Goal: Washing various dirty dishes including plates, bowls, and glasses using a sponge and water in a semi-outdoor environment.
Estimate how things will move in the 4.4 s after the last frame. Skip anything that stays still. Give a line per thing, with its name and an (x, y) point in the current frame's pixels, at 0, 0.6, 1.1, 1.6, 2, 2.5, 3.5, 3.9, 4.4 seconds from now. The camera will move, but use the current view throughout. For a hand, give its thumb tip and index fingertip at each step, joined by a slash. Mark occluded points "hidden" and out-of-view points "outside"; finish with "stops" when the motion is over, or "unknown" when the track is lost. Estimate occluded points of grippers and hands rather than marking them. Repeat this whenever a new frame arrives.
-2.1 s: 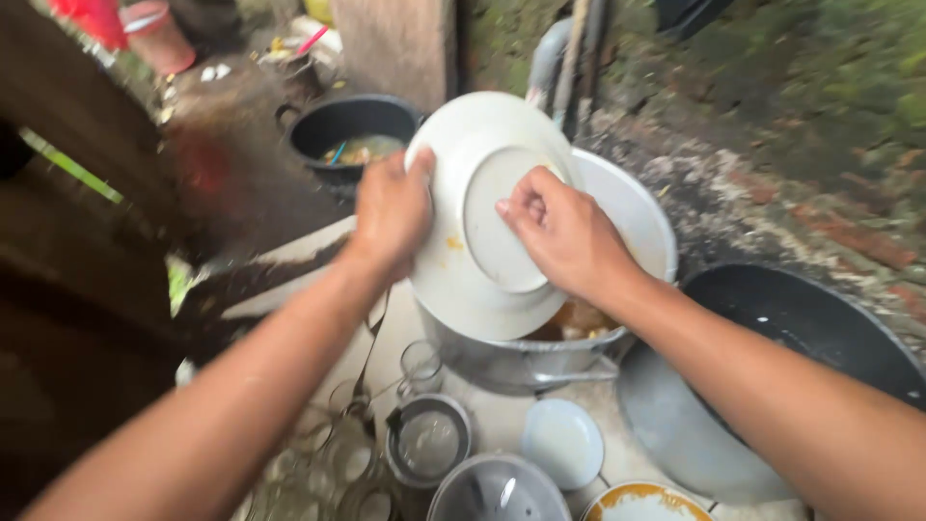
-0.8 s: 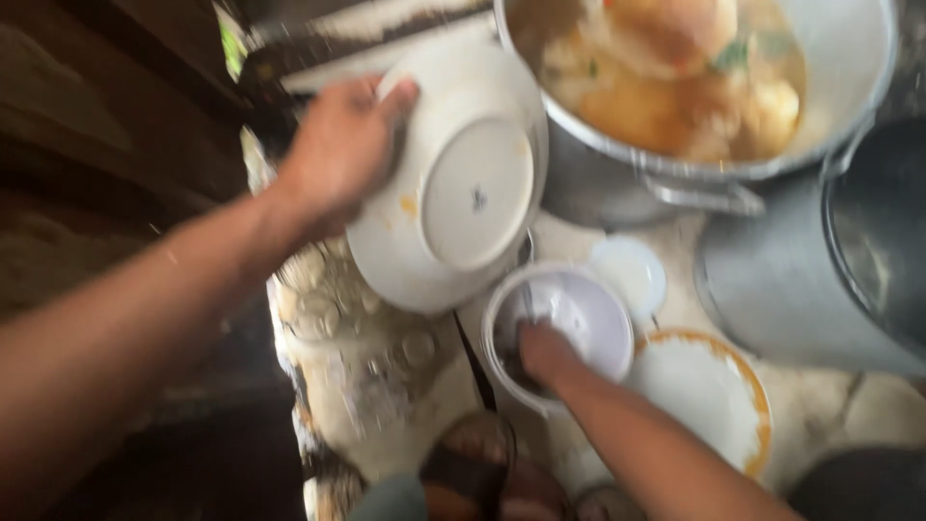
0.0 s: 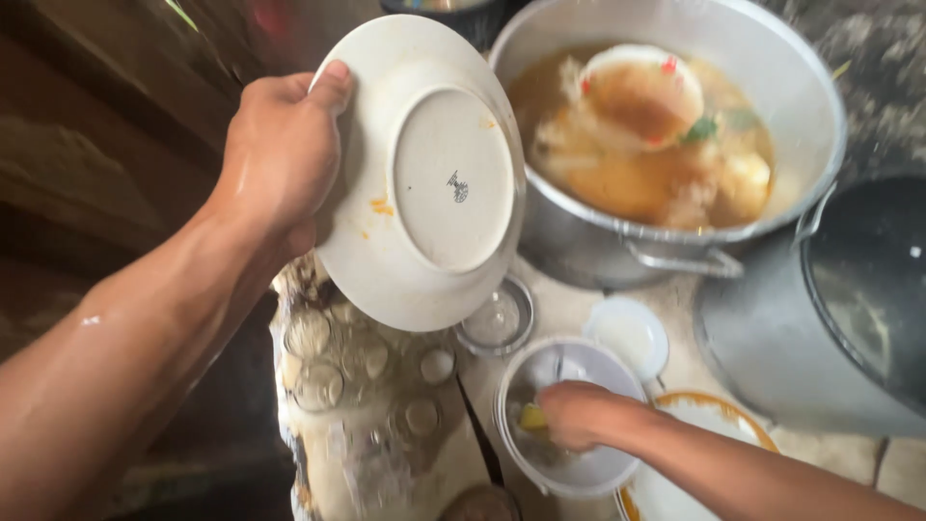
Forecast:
white plate with orange patterned rim: (420, 174) (498, 85) (616, 111) (600, 120) (614, 135) (607, 121) (611, 145) (618, 155) (554, 124)
yellow-green sponge: (535, 417) (651, 313) outside (519, 66) outside outside (532, 94) outside (680, 66)
left hand: (343, 59)/(367, 94) outside/(444, 10) outside/(548, 12) (486, 21)/(538, 54) (487, 28)/(539, 45) (464, 36)/(515, 44) (483, 72)/(524, 114) (499, 68)/(540, 89) (418, 47)/(465, 60)
right hand: (564, 432)/(568, 425) (615, 296)/(632, 298) outside (539, 106)/(543, 34) outside (536, 45)/outside (518, 115)/(533, 107) (656, 5)/(646, 1) (661, 98)/(674, 70)

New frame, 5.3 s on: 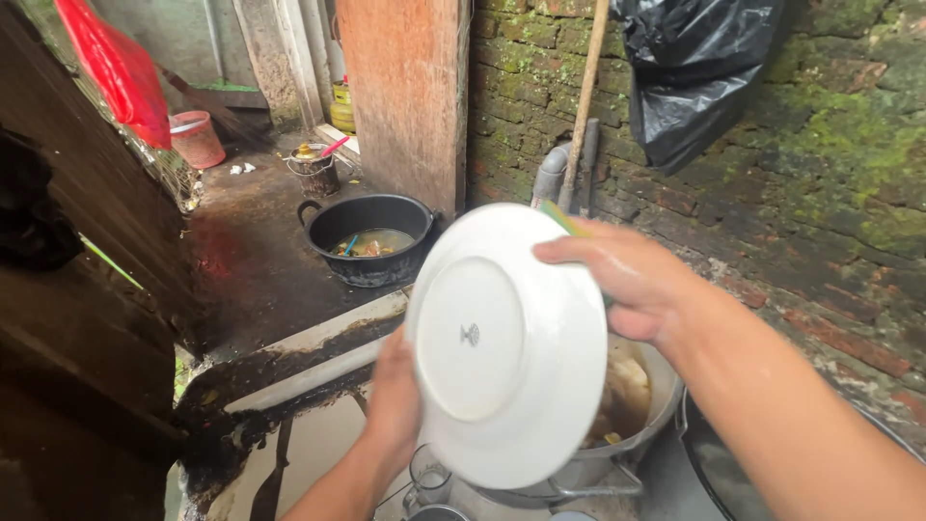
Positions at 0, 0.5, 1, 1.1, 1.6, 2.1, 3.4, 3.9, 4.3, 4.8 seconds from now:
white plate with orange patterned rim: (506, 344) (501, 393) (535, 405) (521, 395) (495, 392) (489, 386) (559, 426) outside outside outside
yellow-green sponge: (567, 227) (487, 430) (482, 413) (481, 411) (476, 412) (466, 418) (602, 334) outside outside outside
left hand: (397, 340)/(423, 326) (394, 366)/(447, 363) (424, 370)/(473, 369) (406, 361)/(460, 358) (395, 353)/(441, 349) (385, 356)/(436, 347) (443, 351)/(482, 358) outside outside outside
right hand: (537, 254)/(517, 249) (479, 441)/(450, 412) (463, 387)/(465, 371) (492, 423)/(475, 386) (494, 429)/(469, 384) (472, 440)/(453, 402) (604, 375)/(597, 340) outside outside outside

